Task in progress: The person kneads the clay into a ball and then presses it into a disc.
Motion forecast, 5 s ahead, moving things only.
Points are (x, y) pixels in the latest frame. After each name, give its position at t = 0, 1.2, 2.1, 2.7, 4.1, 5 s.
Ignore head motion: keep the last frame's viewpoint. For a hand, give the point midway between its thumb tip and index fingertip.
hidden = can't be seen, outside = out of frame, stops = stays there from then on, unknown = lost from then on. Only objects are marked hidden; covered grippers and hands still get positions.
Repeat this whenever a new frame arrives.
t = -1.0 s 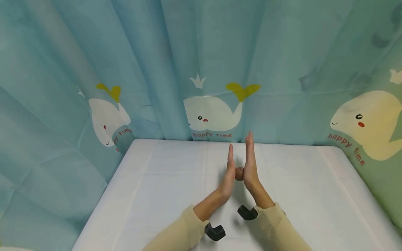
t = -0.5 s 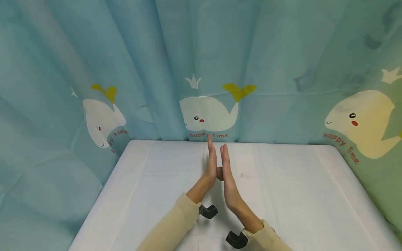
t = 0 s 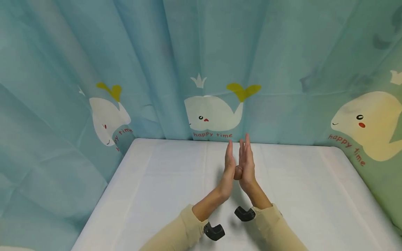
left hand: (229, 147) (224, 140) (234, 142) (237, 147) stops
right hand: (248, 140) (238, 148) (246, 146) (255, 139) (253, 148) (252, 150)

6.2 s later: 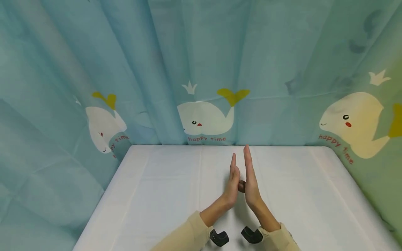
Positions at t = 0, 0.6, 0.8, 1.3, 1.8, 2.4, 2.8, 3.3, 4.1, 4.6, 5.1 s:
brown clay ball: (242, 186) (237, 186) (235, 183) (234, 179) (237, 180) (236, 180) (239, 177) (239, 180) (235, 179) (240, 183) (238, 182)
left hand: (235, 159) (231, 153) (229, 153) (229, 149) (234, 150) (231, 152) (233, 149) (233, 154) (233, 149) (239, 154) (235, 153)
right hand: (248, 155) (243, 162) (241, 159) (241, 156) (246, 154) (243, 153) (248, 153) (248, 147) (243, 154) (248, 151) (248, 152)

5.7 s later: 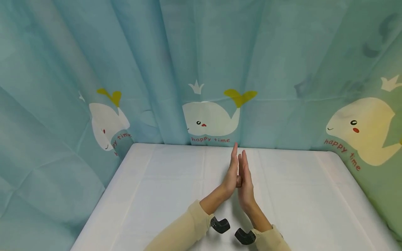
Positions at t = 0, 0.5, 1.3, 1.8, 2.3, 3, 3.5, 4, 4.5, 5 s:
left hand: (234, 148) (239, 155) (236, 151) (234, 146) (242, 153) (237, 155) (236, 149) (237, 154) (232, 152) (238, 158)
right hand: (247, 158) (254, 149) (250, 150) (247, 156) (251, 154) (253, 150) (243, 159) (248, 156) (244, 157) (253, 151)

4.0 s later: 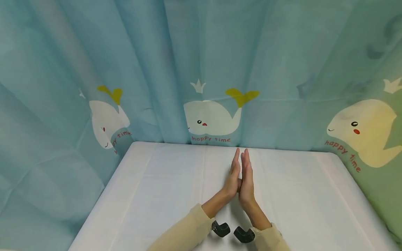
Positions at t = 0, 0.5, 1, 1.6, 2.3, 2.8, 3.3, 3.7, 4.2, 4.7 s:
left hand: (238, 154) (233, 152) (239, 158) (231, 151) (232, 146) (237, 155) (234, 155) (232, 150) (237, 149) (239, 155)
right hand: (249, 156) (245, 157) (255, 151) (245, 160) (244, 161) (250, 151) (249, 154) (245, 158) (250, 155) (257, 144)

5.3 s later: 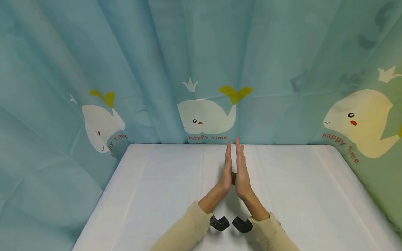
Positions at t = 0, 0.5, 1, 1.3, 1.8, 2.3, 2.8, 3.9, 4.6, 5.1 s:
right hand: (240, 147) (237, 151) (243, 147) (237, 153) (246, 147) (246, 143) (239, 154) (241, 149) (239, 152) (248, 152)

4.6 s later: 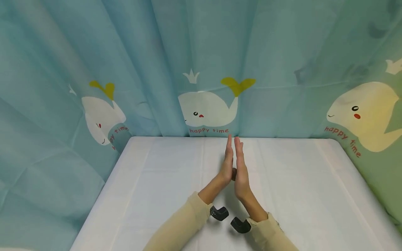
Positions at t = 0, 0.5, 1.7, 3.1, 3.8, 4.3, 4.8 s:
right hand: (241, 146) (250, 146) (244, 146) (243, 147) (242, 142) (246, 138) (242, 139)

